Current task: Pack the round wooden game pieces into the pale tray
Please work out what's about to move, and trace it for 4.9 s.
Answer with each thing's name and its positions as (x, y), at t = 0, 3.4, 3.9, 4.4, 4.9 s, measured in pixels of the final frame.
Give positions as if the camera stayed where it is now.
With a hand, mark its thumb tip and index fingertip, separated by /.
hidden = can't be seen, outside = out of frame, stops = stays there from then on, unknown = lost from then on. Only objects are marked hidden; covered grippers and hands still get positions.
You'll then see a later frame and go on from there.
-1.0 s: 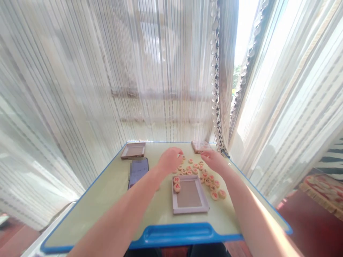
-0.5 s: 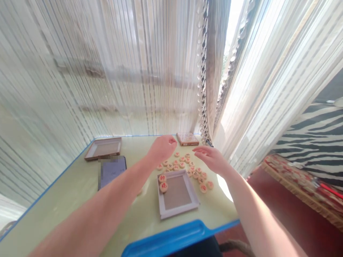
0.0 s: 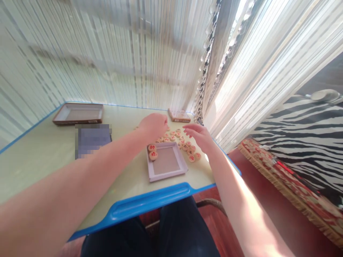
left hand: (164, 124)/(165, 126) (164, 130)/(162, 132) (162, 128)/(158, 131) (160, 128)/(158, 133) (156, 127)/(157, 130)

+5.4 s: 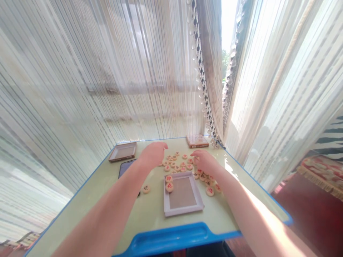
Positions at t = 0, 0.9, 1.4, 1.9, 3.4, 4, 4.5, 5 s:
round wooden piece with red character: (210, 191) (210, 191) (210, 191) (210, 191) (210, 191) (204, 185) (204, 184) (204, 182)
left hand: (161, 152)/(168, 151) (159, 161)/(166, 160) (160, 163)/(165, 164) (157, 165)/(162, 165) (157, 169)/(161, 170) (165, 172)/(164, 177) (168, 172)/(163, 179) (169, 172)/(163, 179)
right hand: (195, 159)/(190, 157) (208, 159)/(205, 160) (213, 161)/(211, 161) (214, 175)/(208, 168) (207, 179)/(206, 172) (210, 187)/(199, 183) (208, 189)/(203, 183) (208, 189)/(203, 182)

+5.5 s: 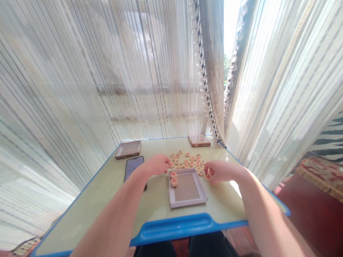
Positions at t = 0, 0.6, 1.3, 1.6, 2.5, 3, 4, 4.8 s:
round wooden piece with red character: (208, 175) (199, 175) (180, 189) (177, 189) (173, 191) stops
right hand: (214, 183)/(207, 175) (202, 182)/(197, 179) (188, 191)/(187, 190) (185, 190)/(183, 189) (180, 189)/(181, 187) (180, 187)/(181, 190) (176, 187)/(173, 184) (178, 190)/(178, 187)

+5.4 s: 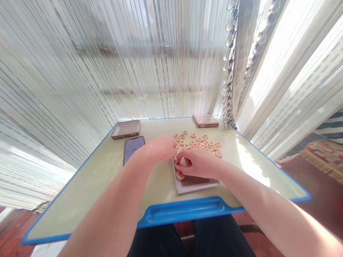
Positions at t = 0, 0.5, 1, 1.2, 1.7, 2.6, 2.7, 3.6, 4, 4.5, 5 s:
pale square tray: (195, 175) (195, 175) (195, 175) (195, 175) (195, 175) (195, 175) (196, 173) (195, 170) (193, 167) stops
right hand: (180, 167)/(180, 165) (187, 158)/(185, 158) (188, 161)/(179, 161) (188, 161)/(181, 162) (187, 179)/(194, 176) (209, 141)/(204, 142) (204, 148)/(200, 148) (200, 150)/(201, 152) (199, 147)/(200, 150) (205, 140)/(201, 139) (196, 143)/(198, 143)

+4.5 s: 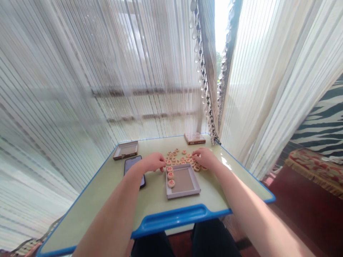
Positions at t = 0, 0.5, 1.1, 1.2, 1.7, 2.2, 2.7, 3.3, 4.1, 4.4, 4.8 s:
left hand: (163, 167)/(164, 171) (163, 167)/(164, 171) (165, 162)/(165, 167) (166, 160)/(166, 164) (168, 158)/(171, 160) (166, 156)/(170, 156) (161, 156)/(167, 155) (163, 162)/(169, 164) (160, 160)/(160, 166) (162, 167)/(162, 171) (164, 168)/(164, 170)
right hand: (194, 156)/(191, 156) (187, 159)/(189, 160) (203, 155)/(200, 154) (202, 157)/(200, 156) (193, 154)/(190, 153) (194, 154)/(190, 154) (202, 157)/(200, 158) (200, 158)/(199, 156) (198, 153)/(197, 153) (179, 171)/(178, 172) (182, 174)/(181, 176)

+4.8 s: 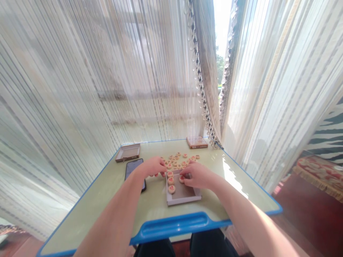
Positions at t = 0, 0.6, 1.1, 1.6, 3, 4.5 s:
round wooden game piece: (182, 179) (183, 174) (175, 182) stops
right hand: (184, 179)/(183, 180) (184, 175)/(185, 174) (175, 187)/(178, 183) (175, 187)/(179, 183) (179, 187)/(178, 181) (182, 181)/(176, 181)

